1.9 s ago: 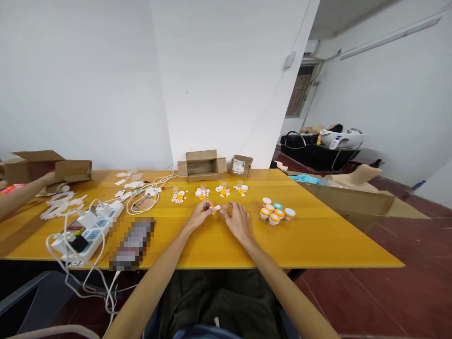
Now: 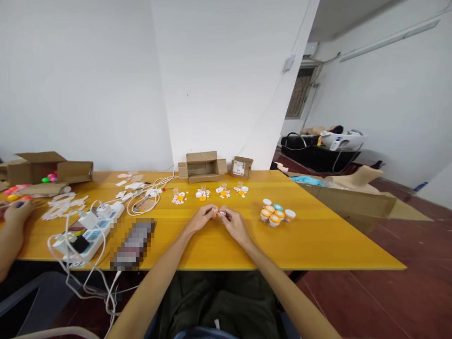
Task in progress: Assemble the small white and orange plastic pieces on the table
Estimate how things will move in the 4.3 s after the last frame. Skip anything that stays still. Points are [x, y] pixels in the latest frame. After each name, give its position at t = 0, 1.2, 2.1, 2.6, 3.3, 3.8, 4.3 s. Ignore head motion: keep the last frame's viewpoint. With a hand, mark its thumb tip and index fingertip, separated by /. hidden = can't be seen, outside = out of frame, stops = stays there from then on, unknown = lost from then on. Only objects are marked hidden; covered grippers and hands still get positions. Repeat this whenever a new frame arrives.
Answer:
right hand: [217, 213]/[214, 218] [218, 218]/[215, 221] [218, 210]/[219, 220] [219, 209]/[220, 221] [220, 208]/[220, 222] [221, 207]/[220, 221] [223, 206]/[221, 220]

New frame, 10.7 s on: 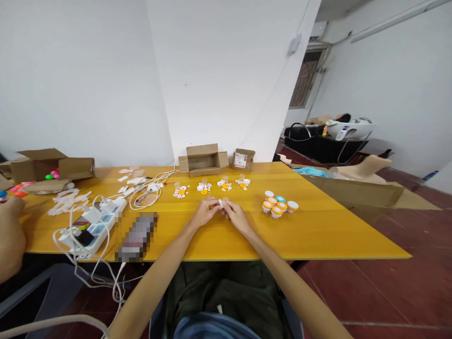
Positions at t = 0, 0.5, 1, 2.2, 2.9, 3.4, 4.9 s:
left hand: [224, 204]/[222, 213] [223, 204]/[221, 215] [222, 204]/[221, 215] [221, 209]/[225, 211] [216, 209]/[220, 210] [210, 208]/[216, 202] [210, 208]/[214, 203]

